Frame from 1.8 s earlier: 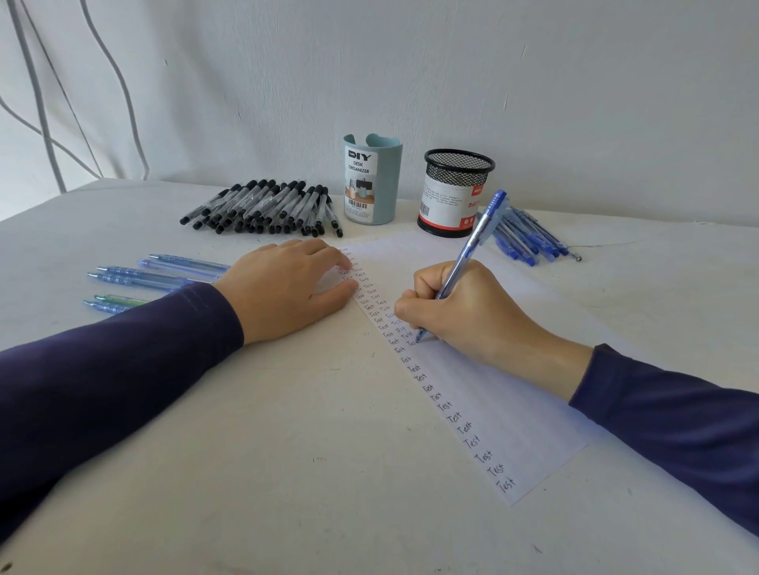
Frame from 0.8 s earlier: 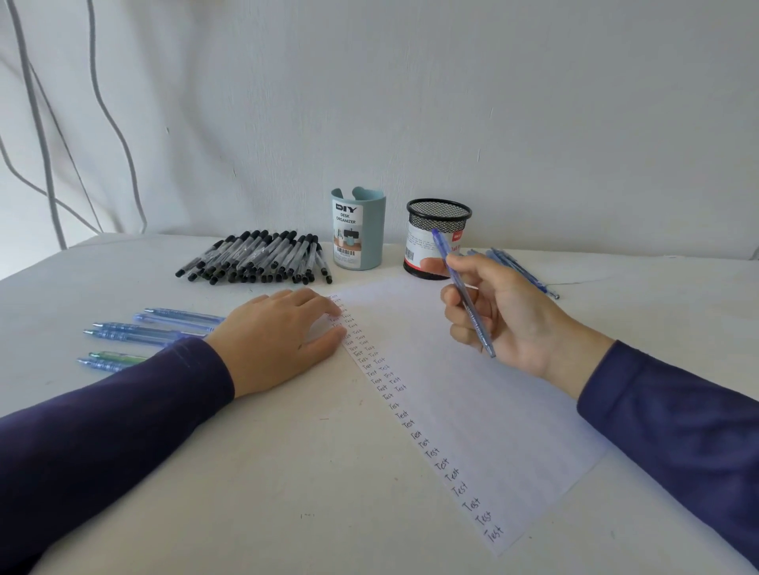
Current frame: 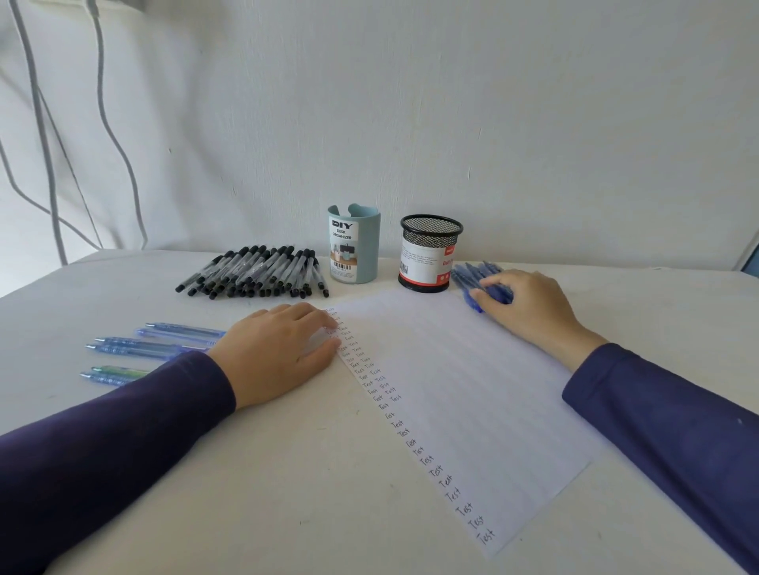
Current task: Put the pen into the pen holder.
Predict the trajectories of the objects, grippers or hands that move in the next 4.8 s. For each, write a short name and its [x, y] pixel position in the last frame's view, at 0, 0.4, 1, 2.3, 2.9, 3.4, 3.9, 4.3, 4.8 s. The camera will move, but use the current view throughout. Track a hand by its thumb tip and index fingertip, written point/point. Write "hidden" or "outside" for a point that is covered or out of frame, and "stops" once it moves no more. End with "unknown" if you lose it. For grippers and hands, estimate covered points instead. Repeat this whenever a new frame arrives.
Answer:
blue retractable pen: [187, 328] [211, 329] [243, 330] [412, 249] [485, 316] [455, 324] [473, 325] [441, 329] [440, 332]
left hand: [338, 338]/[342, 320] [323, 310]/[325, 307] [277, 329]/[273, 330] [354, 357]/[346, 319] [353, 356]/[343, 322] [348, 358]/[359, 320] stops
right hand: [474, 292]/[482, 295] [432, 303]/[423, 311] [411, 318]/[403, 330] [459, 257]/[451, 257] [476, 239]/[423, 265] [446, 256]/[395, 301] [389, 339]/[420, 352] [384, 356]/[419, 373] [381, 359]/[413, 379]

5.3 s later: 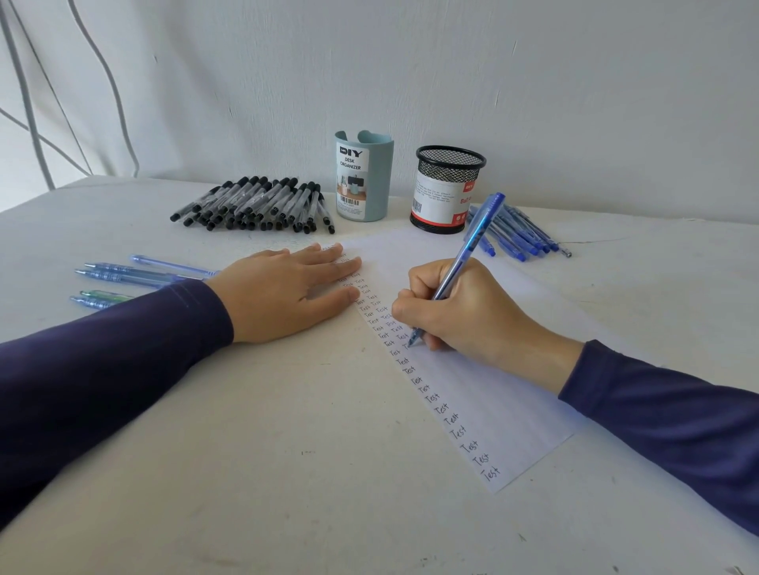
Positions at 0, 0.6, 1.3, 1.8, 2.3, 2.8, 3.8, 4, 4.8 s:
blue retractable pen: [458, 267] [457, 264] [476, 250] [480, 244] [523, 217] hidden hidden hidden hidden
blue striped stick pen: [174, 264] [174, 264] [174, 264] [174, 264] [174, 264] [174, 264] [320, 271] [338, 262] [455, 264]
translucent blue pen cap: hidden hidden hidden hidden hidden [242, 282] [357, 288] [375, 275] [407, 271]
left hand: [354, 293]/[367, 257] [353, 292]/[366, 256] [352, 292]/[367, 256] [354, 292]/[368, 254] [353, 289]/[367, 254] [312, 265]/[322, 259] [344, 268]/[354, 262] [330, 248]/[339, 245] [350, 285]/[357, 270]
right hand: [393, 300]/[430, 316] [395, 297]/[434, 313] [455, 206]/[416, 242] [464, 203]/[424, 234] [510, 214]/[515, 230] [441, 236]/[437, 245] [370, 296]/[364, 272] [379, 280]/[378, 276] [411, 272]/[404, 246]

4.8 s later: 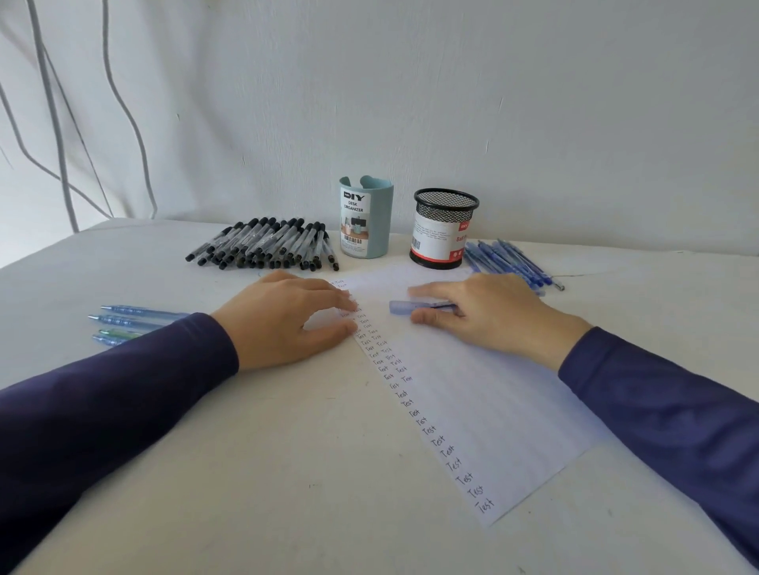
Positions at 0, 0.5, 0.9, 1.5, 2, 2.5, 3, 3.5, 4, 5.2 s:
blue striped stick pen: [448, 307] [435, 257] [468, 332] [447, 335] [446, 334] [448, 333] [452, 334] [483, 307] [490, 329] [423, 289]
translucent blue pen cap: [407, 307] [388, 296] stops
right hand: [411, 308]/[403, 283] [431, 255]/[430, 237] [399, 327]/[424, 333] [396, 341]/[435, 357] [400, 342]/[440, 355] [403, 343]/[444, 352] [403, 341]/[442, 353] [430, 299]/[424, 285] [496, 305]/[444, 300] [430, 289]/[392, 279]

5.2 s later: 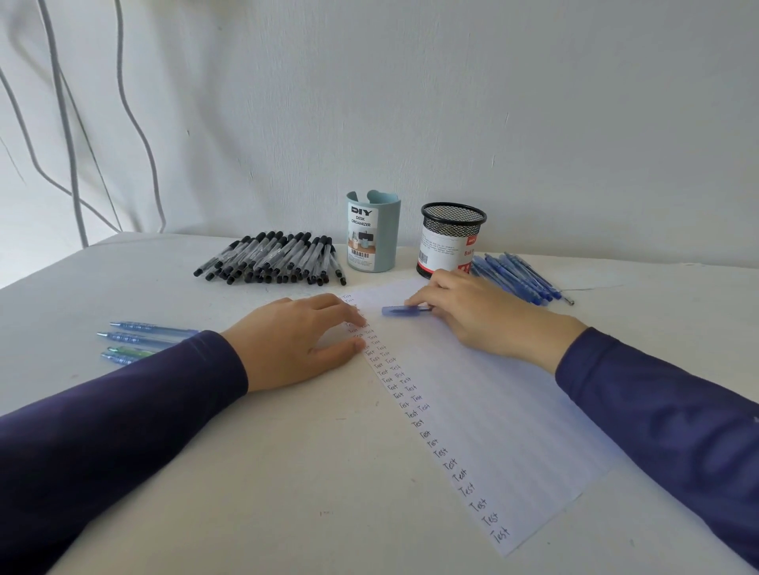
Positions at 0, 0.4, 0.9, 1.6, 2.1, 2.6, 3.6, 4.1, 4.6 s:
blue striped stick pen: [436, 309] [467, 254] [535, 250] [518, 271] hidden hidden hidden hidden hidden
translucent blue pen cap: [400, 312] [454, 202] [547, 198] hidden hidden hidden hidden hidden hidden
green pen: [129, 352] [129, 352] [129, 352] [129, 352] [129, 352] [129, 352] [292, 326] [404, 350] [484, 260]
left hand: [366, 336]/[369, 323] [366, 336]/[369, 323] [364, 337]/[368, 323] [364, 338]/[371, 321] [259, 329]/[272, 312] [263, 316]/[262, 294] [328, 326]/[324, 325] [378, 293]/[382, 291] [382, 373]/[388, 341]
right hand: [438, 304]/[400, 294] [465, 243]/[445, 232] [538, 177]/[527, 224] [522, 257]/[511, 257] [414, 320]/[404, 321] [418, 324]/[407, 325] [435, 309]/[425, 311] [399, 347]/[397, 328] [464, 262]/[462, 241]

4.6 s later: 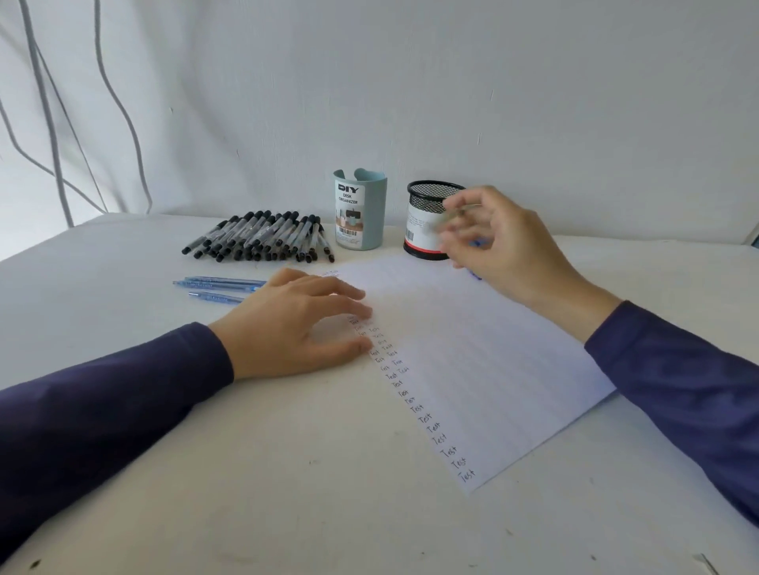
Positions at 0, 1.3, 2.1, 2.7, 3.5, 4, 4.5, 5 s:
green pen: [454, 217] [451, 316] [457, 309] [480, 288] outside outside outside outside
left hand: [368, 340]/[375, 313] [362, 341]/[376, 300] [361, 341]/[375, 300] [362, 336]/[374, 294] outside outside outside outside
right hand: [447, 235]/[444, 214] [399, 340]/[441, 345] [406, 330]/[444, 342] [425, 296]/[457, 317] outside outside outside outside

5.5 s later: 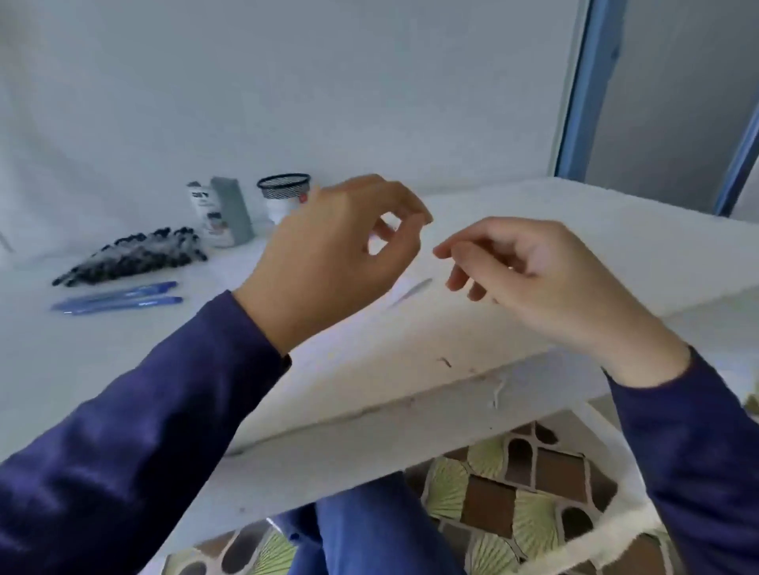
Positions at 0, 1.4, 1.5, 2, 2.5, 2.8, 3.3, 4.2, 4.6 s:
blue retractable pen: [125, 305] [312, 216] [317, 221] [296, 270] [313, 260] [299, 253] stops
left hand: [417, 214]/[430, 225] [211, 277]/[222, 280] [208, 277]/[219, 281] [213, 282]/[223, 281] stops
right hand: [456, 246]/[432, 256] [262, 150]/[255, 188] [272, 160]/[257, 190] [266, 203]/[235, 248] [228, 279]/[236, 278] [227, 282]/[257, 294] [233, 290]/[257, 298] [237, 290]/[259, 298] [239, 290]/[258, 296]

